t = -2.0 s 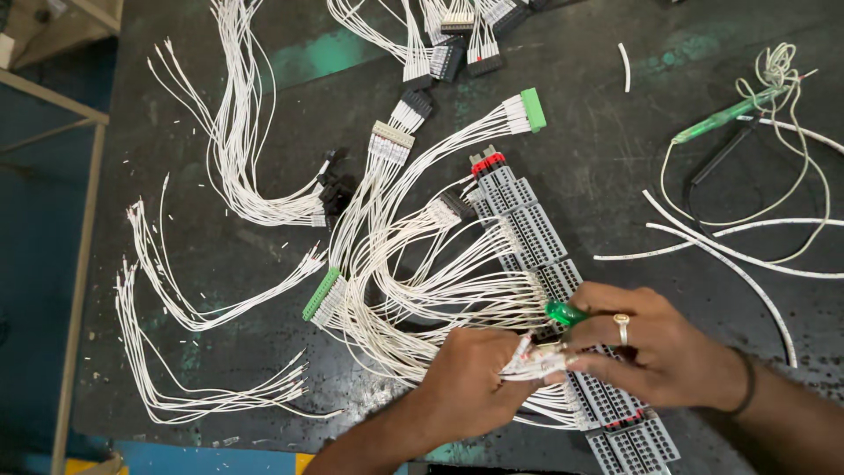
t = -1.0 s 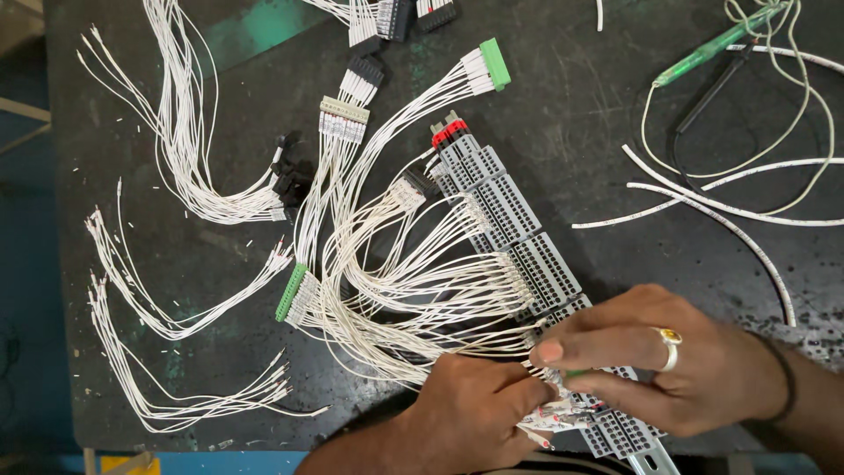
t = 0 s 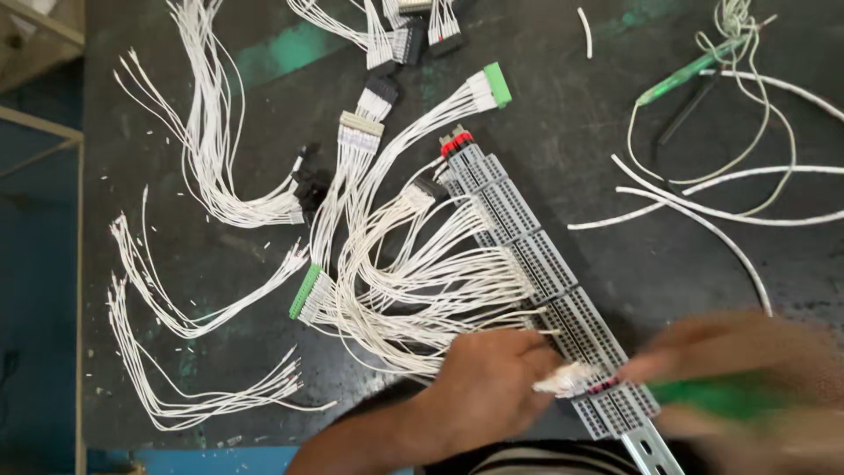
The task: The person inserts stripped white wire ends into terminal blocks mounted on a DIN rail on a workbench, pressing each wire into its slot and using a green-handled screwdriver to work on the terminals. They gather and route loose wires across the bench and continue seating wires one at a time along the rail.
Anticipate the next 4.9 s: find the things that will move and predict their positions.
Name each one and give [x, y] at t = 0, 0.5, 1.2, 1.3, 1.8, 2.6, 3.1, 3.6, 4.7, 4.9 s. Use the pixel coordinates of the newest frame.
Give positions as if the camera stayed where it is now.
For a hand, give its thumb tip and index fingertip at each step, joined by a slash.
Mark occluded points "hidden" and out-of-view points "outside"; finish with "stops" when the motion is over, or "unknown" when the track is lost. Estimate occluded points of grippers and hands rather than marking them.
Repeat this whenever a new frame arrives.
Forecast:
green-handled screwdriver: [699, 396] [546, 298] [548, 292] [579, 247] [567, 300] [570, 337] [553, 280] [554, 281] hidden hidden
bunch of white wires with labelled ends: [562, 383] [517, 336] [524, 356] [525, 353] [538, 350] [540, 342] [518, 331] [514, 341] [547, 331] [537, 329]
left hand: [547, 395]/[558, 368] [539, 354]/[524, 344] [532, 360]/[529, 337] [531, 361]/[529, 335] [541, 365]/[539, 335] [535, 361]/[541, 329] [529, 350]/[513, 341] [528, 350]/[516, 336] [547, 357]/[546, 323] [545, 348]/[536, 326]
right hand: [654, 384]/[637, 353] [581, 347]/[568, 331] [576, 341]/[562, 320] [586, 302]/[561, 283] [577, 322]/[568, 265] [591, 349]/[565, 320] [577, 323]/[563, 315] [569, 336]/[563, 320] [576, 336]/[572, 317] [563, 331]/[554, 309]

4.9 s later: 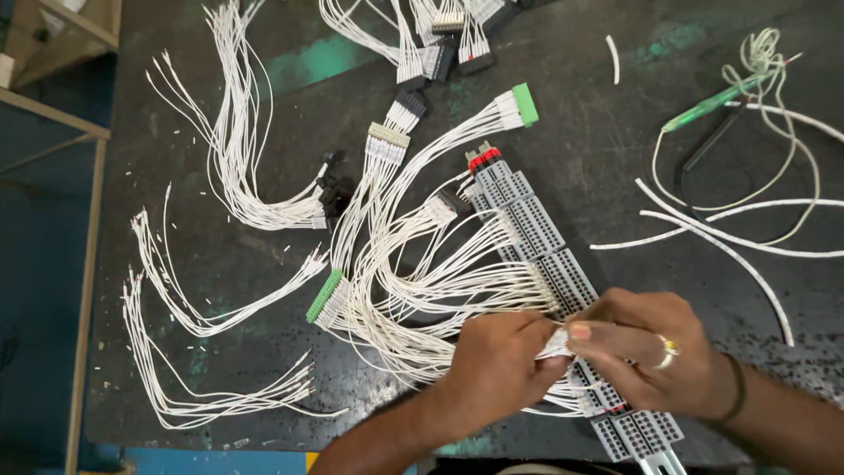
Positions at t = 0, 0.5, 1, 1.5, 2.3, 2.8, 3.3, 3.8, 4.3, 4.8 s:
green-handled screwdriver: hidden [606, 350] [606, 339] [606, 326] [586, 360] [582, 422] [643, 343] [587, 341] [608, 356] [574, 297]
bunch of white wires with labelled ends: [555, 346] [548, 340] [552, 349] [546, 356] [555, 369] [561, 367] [552, 361] [557, 379] [558, 354] [532, 347]
left hand: [563, 364]/[554, 342] [553, 356]/[532, 348] [561, 372]/[544, 353] [552, 376]/[554, 346] [562, 387]/[557, 355] [566, 387]/[558, 357] [557, 375]/[554, 345] [562, 390]/[566, 355] [565, 373]/[563, 334] [563, 366]/[546, 351]
right hand: [583, 348]/[579, 326] [597, 361]/[594, 349] [582, 377]/[573, 343] [608, 348]/[623, 297] [589, 389]/[557, 377] [595, 416]/[584, 366] [616, 361]/[616, 326] [582, 374]/[554, 365] [609, 363]/[595, 331] [612, 344]/[586, 335]

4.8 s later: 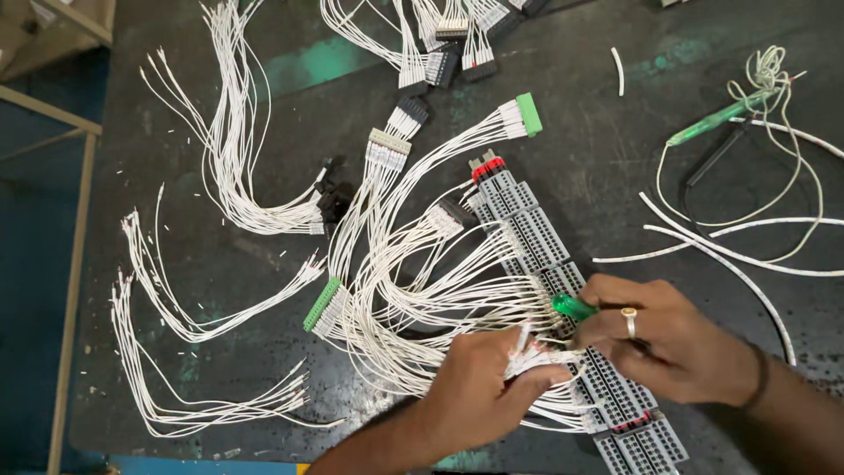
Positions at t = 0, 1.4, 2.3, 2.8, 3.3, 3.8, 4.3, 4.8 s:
green-handled screwdriver: [575, 309] [594, 381] [607, 401] [613, 409] [565, 328] [583, 336] [640, 299] [606, 379]
bunch of white wires with labelled ends: [533, 359] [571, 458] [570, 454] [584, 449] [555, 383] [542, 387] [561, 418] [558, 431]
left hand: [564, 379]/[547, 363] [574, 458]/[574, 427] [568, 451]/[579, 421] [574, 436]/[582, 420] [563, 403]/[551, 393] [562, 398]/[558, 380] [560, 423]/[562, 403] [554, 432]/[546, 419]
right hand: [612, 357]/[587, 347] [596, 410]/[570, 351] [588, 449]/[563, 417] [620, 441]/[616, 434] [594, 360]/[582, 351] [602, 395]/[596, 382] [633, 354]/[609, 321] [621, 402]/[619, 354]

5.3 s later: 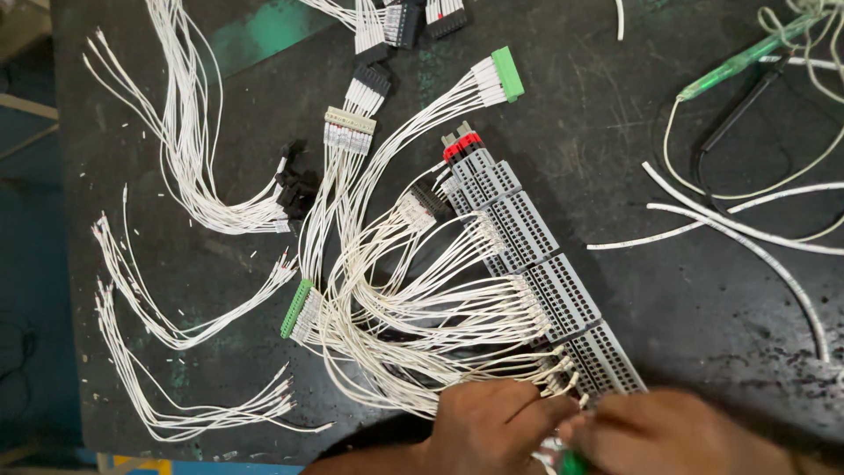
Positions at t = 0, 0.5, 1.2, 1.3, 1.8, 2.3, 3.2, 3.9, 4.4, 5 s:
green-handled screwdriver: [571, 462] [721, 454] [574, 326] [577, 323] [570, 313] [574, 315] [595, 358] [584, 379] [566, 304] [562, 323]
bunch of white wires with labelled ends: [547, 453] [561, 414] [540, 387] [540, 381] [524, 380] [523, 378] [542, 412] [552, 391] [522, 395] [517, 385]
left hand: [564, 431]/[567, 401] [545, 414]/[560, 389] [550, 405]/[552, 391] [551, 400]/[546, 384] [546, 388]/[520, 379] [546, 385]/[522, 377] [548, 413]/[546, 389] [555, 402]/[561, 371] [538, 397]/[529, 375] [543, 381]/[538, 368]
right hand: [584, 440]/[558, 415] [685, 442]/[645, 404] [597, 404]/[581, 370] [591, 390]/[582, 364] [586, 373]/[573, 355] [588, 382]/[573, 357] [596, 378]/[591, 330] [601, 395]/[591, 389] [607, 346]/[584, 335] [590, 378]/[582, 367]

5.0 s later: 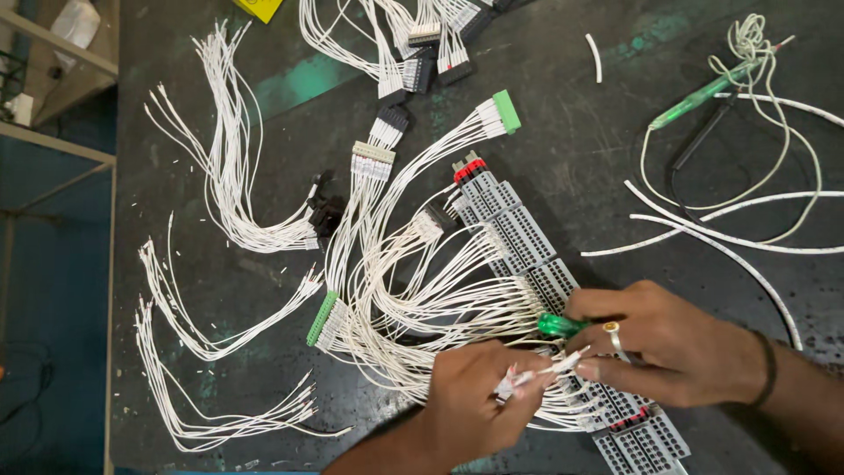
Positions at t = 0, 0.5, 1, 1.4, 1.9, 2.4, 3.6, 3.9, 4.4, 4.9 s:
green-handled screwdriver: [562, 326] [567, 312] [569, 318] [588, 272] [613, 355] [645, 328] [652, 356] [657, 322] [670, 340] [681, 321]
bunch of white wires with labelled ends: [522, 381] [512, 362] [517, 353] [501, 339] [513, 340] [505, 337] [514, 348] [496, 339] [499, 343] [486, 335]
left hand: [546, 376]/[540, 363] [537, 367]/[527, 361] [542, 360]/[533, 360] [529, 345]/[521, 351] [543, 349]/[534, 348] [534, 342]/[526, 346] [543, 354]/[531, 354] [528, 341]/[522, 346] [529, 347]/[526, 350] [515, 339]/[510, 344]
right hand: [589, 375]/[581, 366] [587, 369]/[575, 350] [569, 368]/[565, 349] [587, 334]/[581, 318] [565, 362]/[566, 344] [583, 339]/[576, 318] [586, 357]/[584, 343] [586, 338]/[580, 319] [607, 338]/[594, 329] [617, 320]/[613, 303]

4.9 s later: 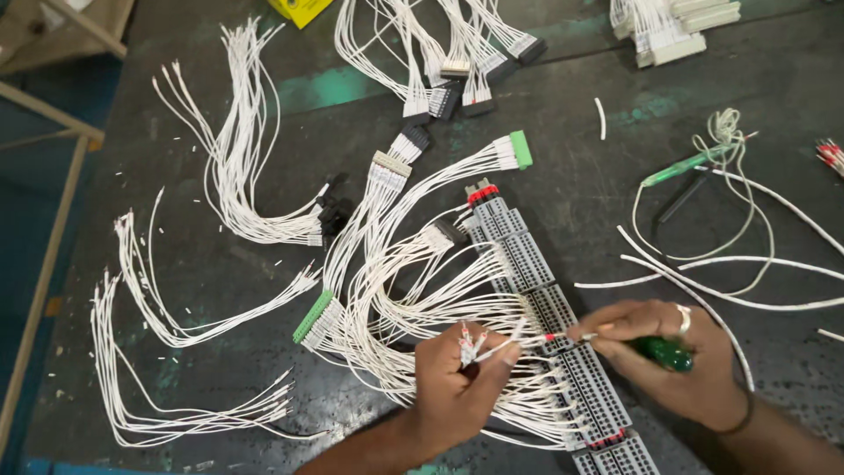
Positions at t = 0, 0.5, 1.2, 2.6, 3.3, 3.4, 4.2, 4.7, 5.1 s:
green-handled screwdriver: [657, 351] [654, 359] [647, 368] [638, 364] [643, 374] [649, 381] [664, 388] [619, 326] [614, 329]
bunch of white wires with labelled ends: [480, 347] [499, 356] [505, 360] [513, 358] [518, 373] [521, 386] [524, 398] [520, 341] [521, 338]
left hand: [508, 353]/[502, 358] [525, 365]/[516, 364] [531, 371]/[524, 367] [540, 365]/[525, 368] [536, 377]/[539, 365] [536, 382]/[543, 370] [537, 389]/[541, 378] [534, 349]/[510, 353] [530, 353]/[501, 355]
right hand: [601, 346]/[599, 329] [581, 366]/[587, 344] [574, 365]/[582, 354] [577, 366]/[570, 357] [574, 381]/[568, 359] [575, 389]/[571, 368] [589, 383]/[591, 364] [573, 346]/[572, 340] [567, 352]/[562, 345]

